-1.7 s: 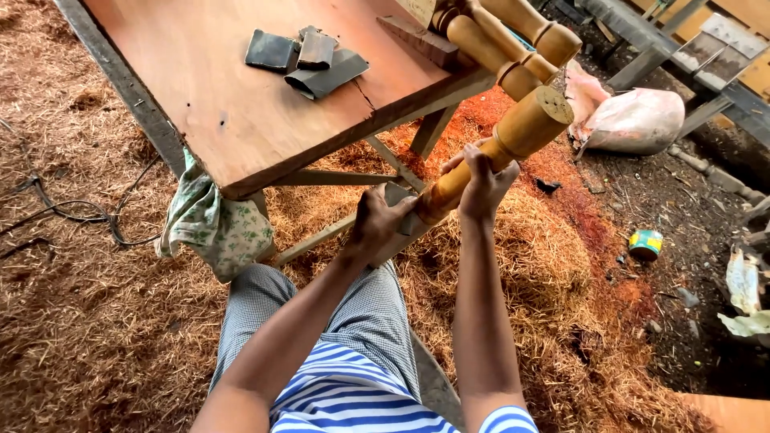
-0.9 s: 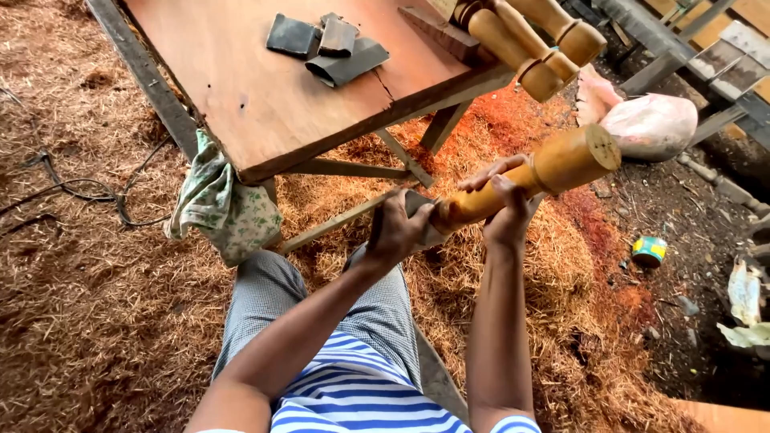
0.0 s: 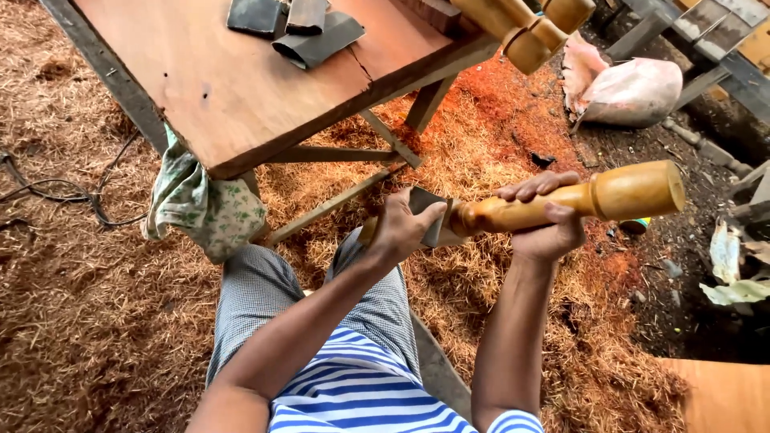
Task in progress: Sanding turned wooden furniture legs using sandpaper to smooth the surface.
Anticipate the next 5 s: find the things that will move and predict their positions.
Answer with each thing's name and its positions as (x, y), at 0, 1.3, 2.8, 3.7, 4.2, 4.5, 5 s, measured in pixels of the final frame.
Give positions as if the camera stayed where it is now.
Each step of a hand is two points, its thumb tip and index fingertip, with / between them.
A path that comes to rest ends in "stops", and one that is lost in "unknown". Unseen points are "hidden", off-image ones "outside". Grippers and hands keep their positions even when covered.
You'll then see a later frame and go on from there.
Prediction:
turned wooden furniture leg: (520, 212) (497, 208) (493, 176) (482, 176) (489, 192) (494, 191) (482, 191)
folded gray sandpaper piece: (428, 214) (410, 209) (415, 183) (408, 192) (409, 192) (409, 194) (412, 186)
left hand: (443, 206)/(435, 206) (424, 202)/(418, 198) (430, 177)/(423, 178) (424, 188)/(415, 184) (429, 189)/(422, 189) (429, 193)/(419, 185) (430, 183)/(424, 169)
right hand: (555, 202)/(551, 187) (497, 192)/(505, 181) (501, 138)/(524, 124) (484, 145)/(493, 139) (493, 163)/(491, 157) stops

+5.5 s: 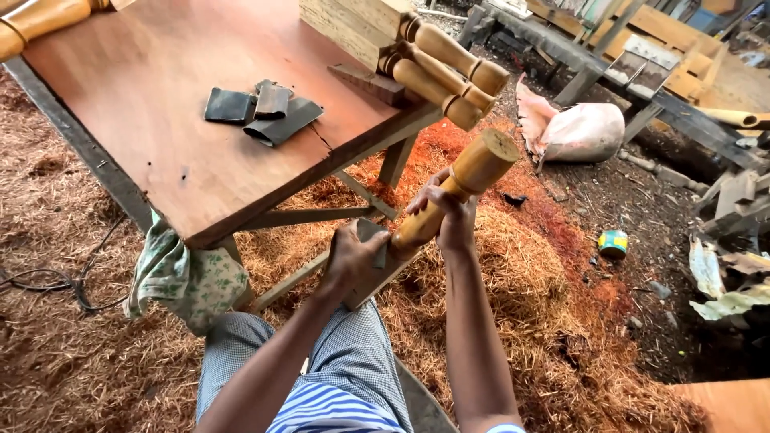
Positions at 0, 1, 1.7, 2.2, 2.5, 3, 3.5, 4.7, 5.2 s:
turned wooden furniture leg: (427, 219) (446, 221) (436, 234) (429, 227) (431, 225) (431, 224) (429, 225) (422, 211) (416, 213)
left hand: (385, 235)/(379, 233) (394, 226)/(385, 221) (381, 240)/(374, 236) (378, 240)/(372, 237) (379, 233)/(368, 228) (381, 240)/(372, 232) (387, 232)/(381, 229) (378, 227)/(373, 231) (373, 224)/(370, 225)
right hand: (431, 190)/(433, 185) (445, 195)/(461, 183) (431, 209)/(443, 198) (429, 199)/(438, 194) (426, 202)/(437, 192) (429, 204)/(436, 196) (423, 209)/(430, 202) (418, 182)/(432, 174) (411, 185)/(423, 176)

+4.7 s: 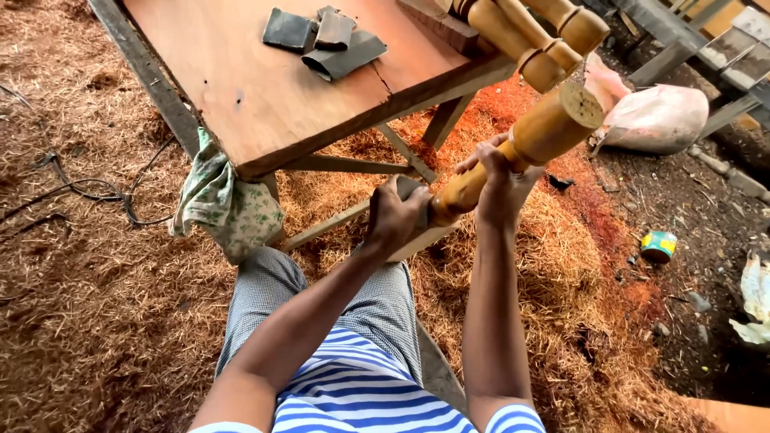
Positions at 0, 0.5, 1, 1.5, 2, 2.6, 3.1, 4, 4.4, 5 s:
turned wooden furniture leg: (481, 178) (475, 178) (478, 187) (481, 190) (495, 210) (497, 199) (502, 202) (504, 215) (507, 206) (492, 205)
folded gray sandpaper piece: (411, 198) (409, 193) (414, 190) (412, 197) (384, 207) (414, 231) (385, 233) (423, 215) (424, 214) (416, 201)
left hand: (425, 190)/(419, 194) (421, 186)/(417, 187) (425, 187)/(412, 180) (424, 197)/(417, 190) (396, 204)/(387, 187) (404, 233)/(433, 202) (404, 249)/(403, 203) (440, 214)/(431, 186) (439, 211)/(432, 193) (430, 196)/(426, 181)
right hand: (483, 145)/(498, 139) (475, 148)/(489, 140) (479, 159)/(492, 152) (480, 165)/(489, 158) (501, 191)/(505, 189) (508, 175)/(515, 166) (502, 185)/(511, 171) (486, 217)/(488, 202) (485, 207)/(488, 193) (468, 212)/(466, 196)

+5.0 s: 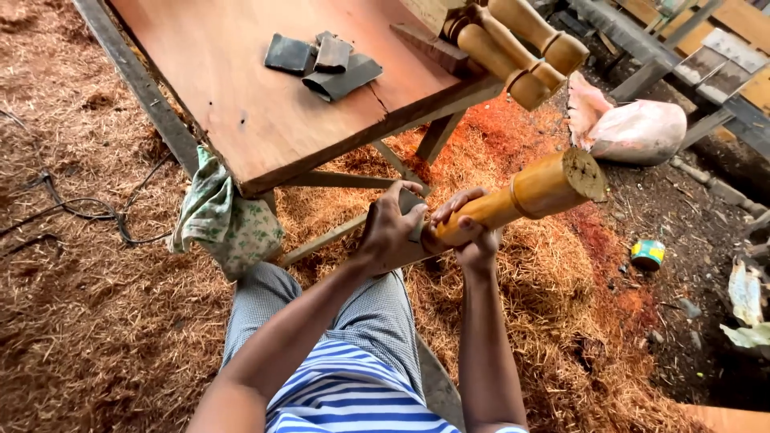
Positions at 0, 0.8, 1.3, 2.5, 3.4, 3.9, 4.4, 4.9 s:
turned wooden furniture leg: (486, 213) (470, 194) (457, 185) (465, 198) (462, 193) (470, 185) (460, 189) (457, 194)
folded gray sandpaper piece: (411, 210) (403, 202) (391, 211) (392, 217) (393, 212) (387, 221) (393, 216) (387, 213)
left hand: (425, 205)/(420, 191) (418, 199)/(413, 184) (410, 207)/(401, 193) (410, 213)/(402, 194) (415, 208)/(405, 192) (402, 215)/(395, 196) (408, 213)/(402, 195) (406, 208)/(397, 193)
right hand: (463, 220)/(460, 204) (449, 189)/(452, 185) (440, 177)/(438, 175) (452, 200)/(444, 185) (453, 187)/(447, 178) (462, 177)/(458, 170) (447, 183)/(445, 173) (444, 190)/(438, 180)

